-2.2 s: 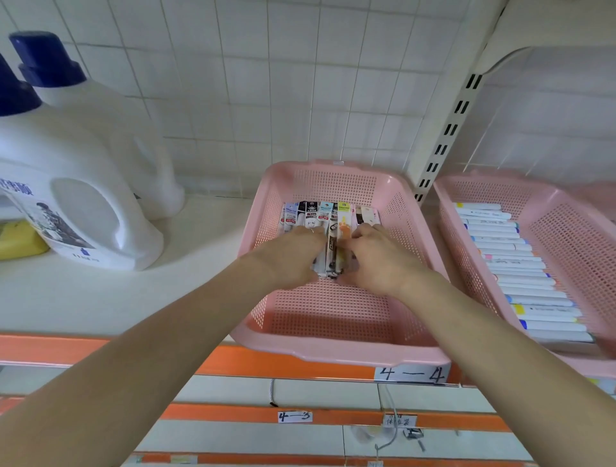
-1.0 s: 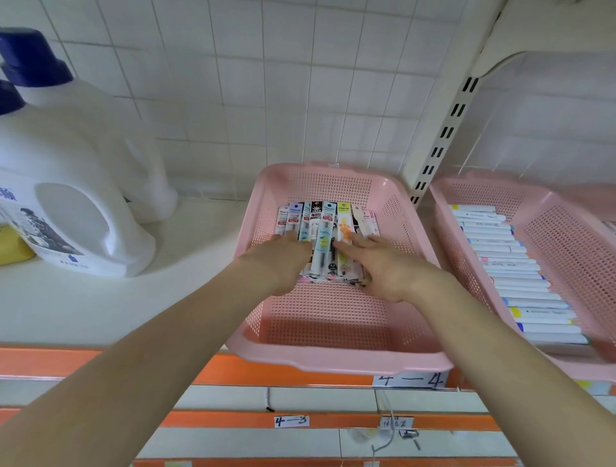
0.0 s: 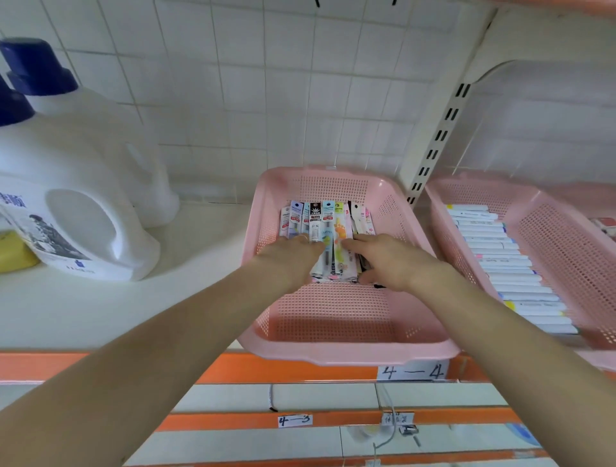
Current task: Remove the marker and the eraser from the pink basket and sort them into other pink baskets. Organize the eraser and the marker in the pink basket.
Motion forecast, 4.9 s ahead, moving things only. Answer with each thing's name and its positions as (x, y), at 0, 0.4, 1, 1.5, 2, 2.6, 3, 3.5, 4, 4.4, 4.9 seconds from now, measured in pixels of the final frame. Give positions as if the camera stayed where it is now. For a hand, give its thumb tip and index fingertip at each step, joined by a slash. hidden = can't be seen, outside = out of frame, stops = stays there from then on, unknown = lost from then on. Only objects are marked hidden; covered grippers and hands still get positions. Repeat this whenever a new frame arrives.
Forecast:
bunch of packaged pens: (328, 241) (334, 220) stops
pink basket with packaged pens: (339, 268) outside stops
red-sleeved eraser: hidden hidden hidden hidden hidden hidden outside (615, 235) (608, 226) (597, 224) (584, 221)
left hand: (308, 276)/(319, 245) (362, 260)/(344, 231) outside outside outside outside outside/(597, 234) (606, 237)/(600, 241) (599, 228)/(595, 232) (585, 224)/(587, 228) (573, 216)/(575, 220)
right hand: (363, 279)/(341, 238) (391, 264)/(381, 221) outside outside outside outside outside outside (604, 235)/(582, 227) (612, 238)/(601, 228) (597, 228)/(588, 222)

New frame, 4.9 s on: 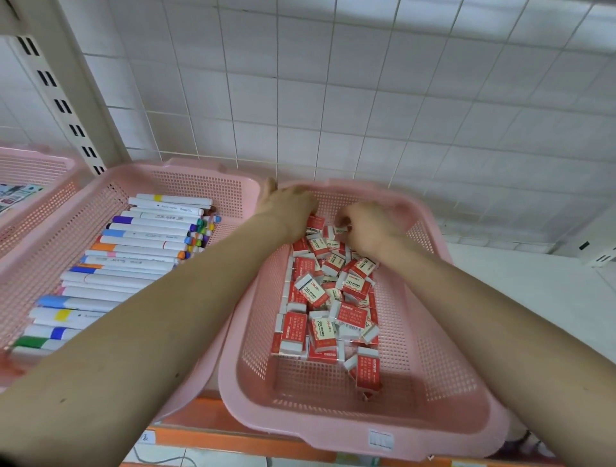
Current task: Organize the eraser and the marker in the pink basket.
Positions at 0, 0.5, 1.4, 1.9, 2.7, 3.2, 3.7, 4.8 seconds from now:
red-sleeved eraser: hidden (377, 236) (391, 294) stops
red-sleeved eraser: (315, 223) (321, 212) hidden hidden hidden hidden hidden hidden
left hand: (305, 216)/(307, 221) (314, 213)/(308, 218) (336, 240)/(326, 229) (338, 237)/(335, 228) (304, 240)/(308, 238) (309, 239)/(314, 232) (302, 241)/(313, 236) (298, 236)/(299, 237)
right hand: (341, 233)/(337, 225) (383, 245)/(369, 237) (368, 227)/(367, 229) (360, 228)/(362, 226) (376, 270)/(371, 263) (372, 232)/(375, 230) (356, 256)/(357, 243) (361, 235)/(368, 220)

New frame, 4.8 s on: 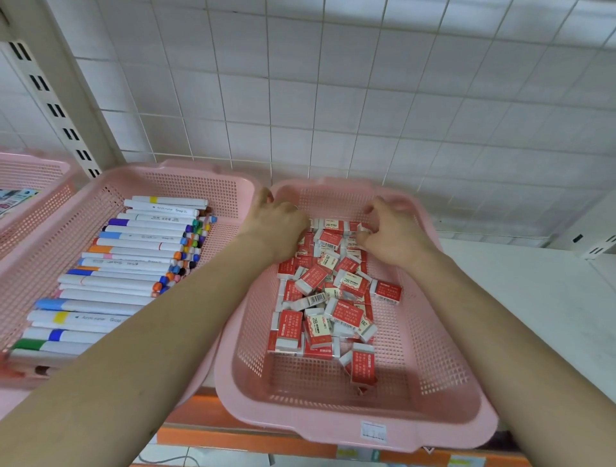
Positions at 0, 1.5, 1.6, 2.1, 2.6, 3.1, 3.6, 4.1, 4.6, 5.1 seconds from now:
left hand: (294, 235)/(294, 235) (305, 247)/(333, 238) (302, 241)/(331, 232) (290, 230)/(291, 226) (287, 222)/(290, 226) (289, 227)/(291, 226) (300, 225)/(295, 226) (283, 263)/(304, 243) (298, 265)/(304, 254) (306, 258)/(309, 240)
right hand: (356, 232)/(363, 217) (361, 243)/(359, 239) (361, 245)/(359, 240) (352, 244)/(352, 236) (352, 245)/(360, 231) (361, 244)/(361, 230) (366, 242)/(354, 229) (334, 260)/(310, 249) (327, 276)/(325, 264) (321, 262)/(320, 257)

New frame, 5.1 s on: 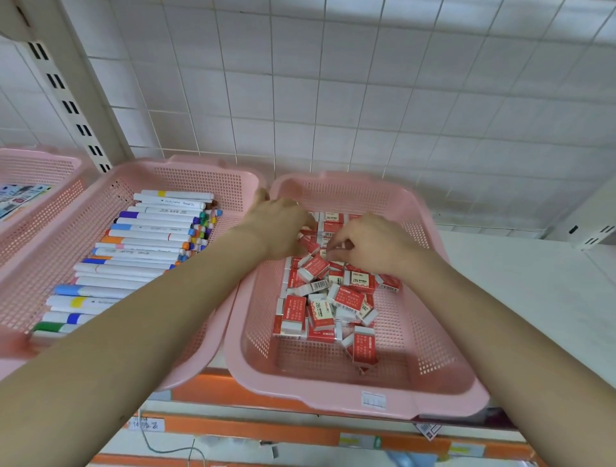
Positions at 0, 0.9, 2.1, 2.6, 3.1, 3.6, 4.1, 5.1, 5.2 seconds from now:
red eraser with cream label: (359, 280) (359, 280) (359, 280) (359, 280) (359, 280) (352, 275) (343, 247) (333, 250) hidden
red eraser with cream label: (330, 253) (330, 235) (330, 237) (330, 237) (330, 237) hidden hidden hidden hidden
left hand: (310, 248)/(312, 231) (302, 227)/(301, 224) (297, 231)/(295, 229) (293, 228)/(296, 228) (296, 226)/(297, 228) (309, 256)/(327, 253) (311, 264)/(320, 249) (298, 245)/(294, 243) (304, 250)/(294, 245)
right hand: (324, 251)/(323, 247) (345, 242)/(334, 245) (369, 260)/(363, 248) (349, 268)/(354, 251) (364, 245)/(364, 231) (343, 280)/(337, 272) (342, 260)/(344, 246) (331, 254)/(336, 254) (340, 257)/(342, 253)

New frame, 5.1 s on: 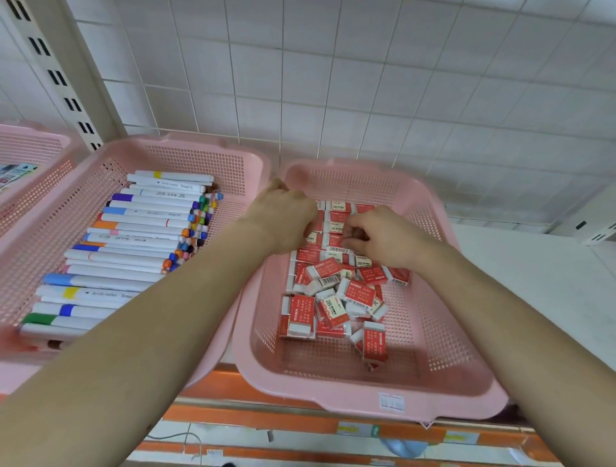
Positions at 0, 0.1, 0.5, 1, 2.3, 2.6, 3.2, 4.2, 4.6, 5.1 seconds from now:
red-sleeved eraser: (398, 275) (398, 275) (398, 275) (398, 275) (392, 271) (391, 259) (353, 244) (339, 253) stops
red-sleeved eraser: (324, 269) (324, 269) (324, 269) (324, 269) (331, 267) (330, 253) (318, 255) hidden hidden hidden
left hand: (305, 235)/(301, 233) (311, 240)/(301, 235) (322, 246)/(341, 238) (340, 241)/(341, 235) (338, 270)/(336, 260) (328, 266)/(341, 245) (312, 260)/(318, 247) (325, 275)/(308, 265) (311, 278)/(304, 261) (311, 278)/(313, 270)
right hand: (339, 245)/(344, 245) (348, 248)/(351, 245) (367, 292)/(362, 279) (361, 251)/(358, 235) (394, 287)/(394, 270) (398, 272)/(393, 262) (352, 256)/(347, 247) (355, 281)/(330, 266) (371, 270)/(371, 259) (369, 270)/(382, 261)

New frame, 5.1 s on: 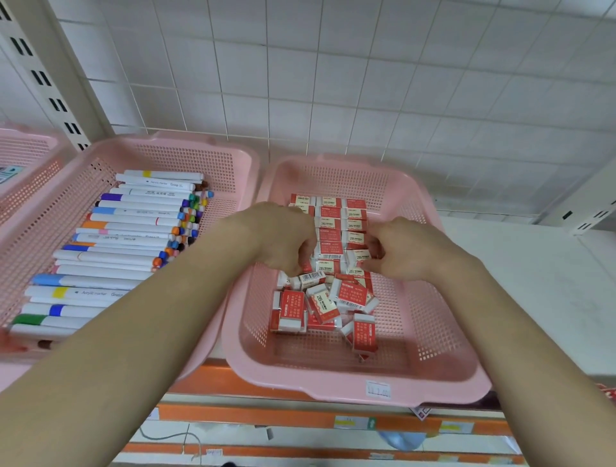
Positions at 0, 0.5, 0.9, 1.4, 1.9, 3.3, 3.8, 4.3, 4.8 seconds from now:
red-sleeved eraser: (349, 293) (349, 293) (368, 267) (361, 269) (356, 277) hidden hidden hidden hidden
red-sleeved eraser: (292, 309) (292, 309) (292, 309) (292, 309) (292, 309) (292, 309) (294, 308) (296, 307) (323, 296)
red eraser with cream label: (309, 278) (307, 278) (313, 274) (332, 264) hidden hidden hidden hidden hidden
red eraser with cream label: (370, 302) (370, 302) (370, 302) (370, 302) hidden (364, 319) (364, 298) (358, 283) (356, 297)
left hand: (302, 273)/(303, 265) (317, 274)/(309, 267) (314, 285)/(295, 260) (338, 274)/(334, 262) (345, 281)/(324, 272) (305, 280)/(304, 277) unknown
right hand: (359, 264)/(371, 255) (345, 283)/(348, 266) (362, 285)/(360, 264) (370, 274)/(369, 266) (360, 297)/(335, 276) (353, 309)/(357, 296) (370, 300)/(370, 291) (355, 293)/(355, 278) (332, 319)/(332, 294)

